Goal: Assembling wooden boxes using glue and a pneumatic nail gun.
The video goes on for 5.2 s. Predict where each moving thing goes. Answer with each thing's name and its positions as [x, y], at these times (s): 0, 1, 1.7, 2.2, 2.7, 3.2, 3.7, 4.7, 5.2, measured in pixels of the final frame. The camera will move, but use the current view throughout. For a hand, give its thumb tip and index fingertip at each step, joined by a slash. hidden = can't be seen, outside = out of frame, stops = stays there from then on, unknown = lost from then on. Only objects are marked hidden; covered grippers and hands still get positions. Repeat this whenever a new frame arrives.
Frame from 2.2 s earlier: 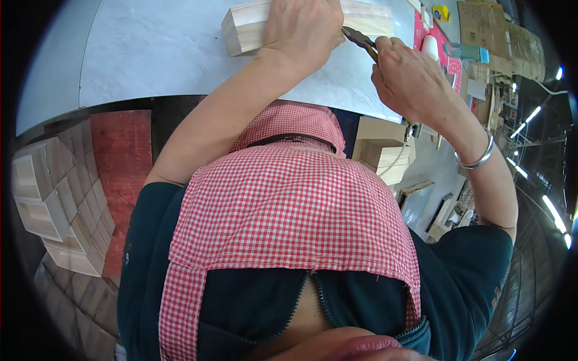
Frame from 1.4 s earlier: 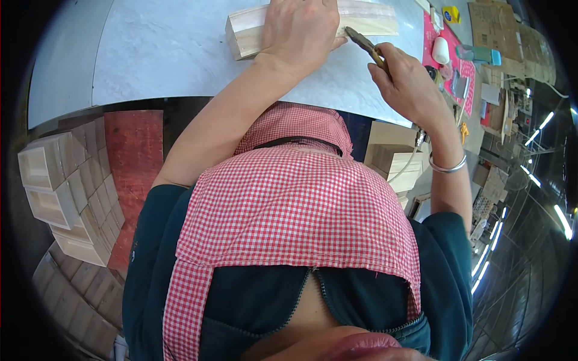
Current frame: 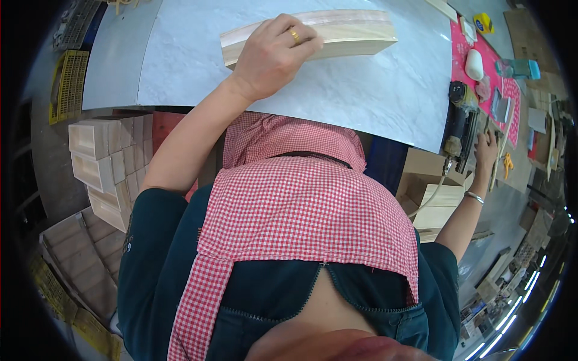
white glue bottle with red nozzle: [474, 64] [474, 64] [486, 59] [394, 78] [396, 79] [479, 53] [469, 52] stops
left hand: [305, 46]/[315, 42] [293, 52]/[295, 11] [303, 48]/[299, 12] [303, 51]/[299, 13] [309, 47]/[307, 10] [300, 56]/[298, 17] [306, 51]/[302, 15] [312, 47]/[303, 15] [313, 43]/[304, 11]
right hand: [479, 133]/[484, 131] [483, 108]/[487, 106] [484, 67]/[491, 72] [398, 90]/[425, 74] [395, 91]/[426, 73] [473, 55]/[483, 69] [387, 43]/[388, 15] [329, 69]/[334, 36] [334, 66]/[342, 34]

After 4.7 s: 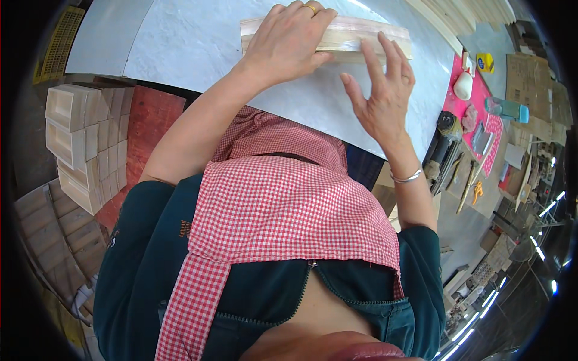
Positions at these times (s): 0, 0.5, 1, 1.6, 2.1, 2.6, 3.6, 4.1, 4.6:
light wooden box: [327, 39] [326, 39] [329, 37] [324, 38] [324, 36] [324, 41] [226, 9] [243, 17] [99, 43]
left hand: [328, 50]/[330, 16] [331, 46]/[331, 13] [333, 52]/[335, 14] [319, 47]/[328, 13] [312, 49]/[323, 13] [321, 56]/[333, 15] [226, 28]/[216, 14] [207, 28]/[196, 22] [94, 54]/[92, 60]
right hand: [339, 76]/[353, 46] [343, 73]/[360, 45] [353, 73]/[369, 48] [391, 71]/[410, 56] [388, 73]/[405, 57] [467, 122]/[468, 121] [458, 88]/[463, 88] [446, 107]/[451, 106] [436, 101]/[441, 98]

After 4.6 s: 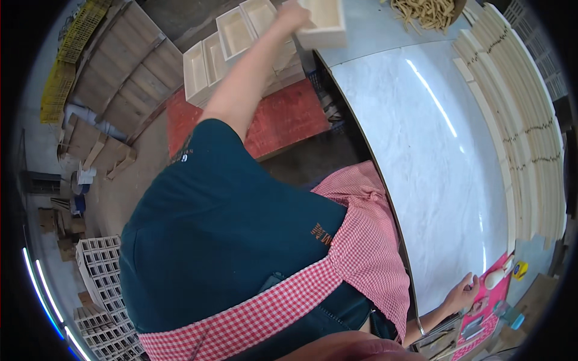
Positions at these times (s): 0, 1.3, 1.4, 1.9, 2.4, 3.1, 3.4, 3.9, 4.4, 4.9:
light wooden box: [321, 20] [243, 8] [250, 17] stops
foldable wooden frame strip: [497, 149] [497, 149] [502, 168] [492, 143] [489, 176] [453, 182] stops
left hand: [317, 24]/[309, 24] outside [339, 7]/outside [450, 81]/[466, 79] [415, 85]/[427, 88] [437, 140]/[439, 126] [438, 133]/[436, 127] [417, 161]/[431, 138] [412, 163]/[432, 132] [417, 163]/[439, 129]
right hand: [471, 273]/[475, 275] [487, 221]/[497, 215] [496, 219]/[506, 213] [491, 230]/[499, 224] [485, 237]/[489, 237] [437, 196]/[446, 194] [437, 189]/[446, 192] [439, 187]/[448, 191] [415, 153]/[429, 158] [411, 155]/[422, 151]

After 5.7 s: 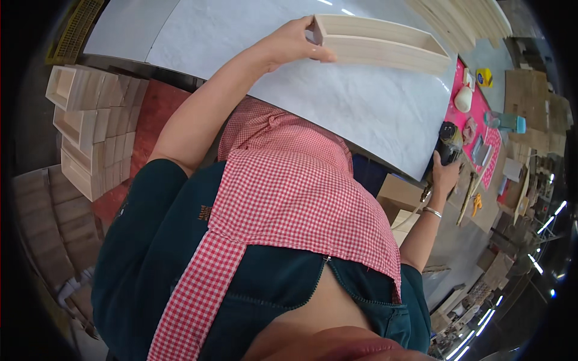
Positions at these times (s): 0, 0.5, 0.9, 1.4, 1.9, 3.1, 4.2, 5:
foldable wooden frame strip: [381, 43] [396, 41] [406, 52] [406, 54] [405, 56] [403, 40] [346, 61] [338, 45]
pneumatic nail gun: [447, 149] [470, 159] [408, 141] [406, 136] [403, 131] [394, 128] [444, 160] [444, 168]
left hand: [330, 63]/[325, 32] [352, 61]/[338, 29] [358, 67]/[352, 35] unknown
right hand: [437, 155]/[453, 160] [447, 166]/[453, 166] [370, 152]/[374, 151] unknown

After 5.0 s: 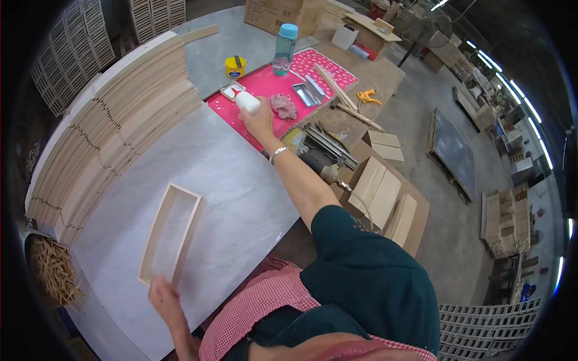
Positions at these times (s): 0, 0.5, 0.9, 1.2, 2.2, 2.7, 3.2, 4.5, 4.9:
white glue bottle with red nozzle: [247, 102] [262, 136] [220, 159] [179, 221] [164, 278] [145, 266] [150, 247] [200, 178] [216, 188]
left hand: [161, 279]/[168, 292] [197, 246]/[193, 238] [180, 262]/[181, 259] [209, 281]/[213, 292] [217, 278]/[218, 279] [219, 277]/[218, 278] [219, 278]/[218, 279] [217, 280]/[217, 285] [216, 280]/[216, 285]
right hand: [241, 111]/[254, 100] [263, 136]/[274, 126] [230, 157]/[241, 136] [198, 192]/[201, 175] [169, 261]/[164, 240] [147, 253]/[148, 229] [153, 229]/[159, 207] [205, 157]/[222, 143] [222, 165]/[238, 149]

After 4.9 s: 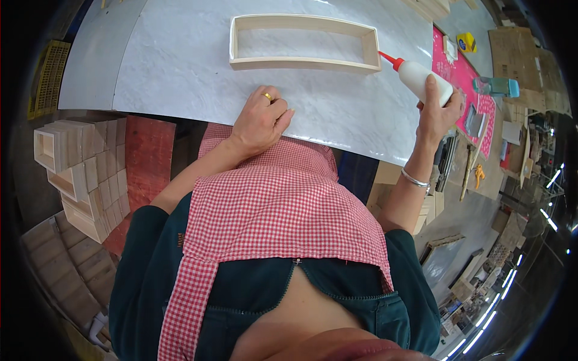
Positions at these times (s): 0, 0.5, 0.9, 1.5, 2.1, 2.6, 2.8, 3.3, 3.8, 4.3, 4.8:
white glue bottle with red nozzle: [423, 81] [399, 88] [298, 69] [354, 79] [408, 99] [415, 102] [417, 97] [451, 71] stops
left hand: [288, 112]/[281, 115] [290, 111]/[284, 113] [295, 115]/[287, 116] [292, 115]/[282, 118] [289, 113]/[278, 118] [288, 113]/[277, 117] [283, 114]/[278, 117] [285, 116]/[293, 103] [301, 66]/[307, 56] [294, 74]/[300, 60] [163, 73]/[166, 81]
right hand: [430, 75]/[439, 83] [408, 88]/[415, 88] [302, 66]/[323, 55] [357, 76]/[378, 71] [417, 97]/[428, 101] [425, 100]/[429, 105] [425, 100]/[432, 103] [445, 72]/[455, 80] [354, 87]/[379, 74] [367, 108]/[382, 99] [381, 128]/[394, 122]

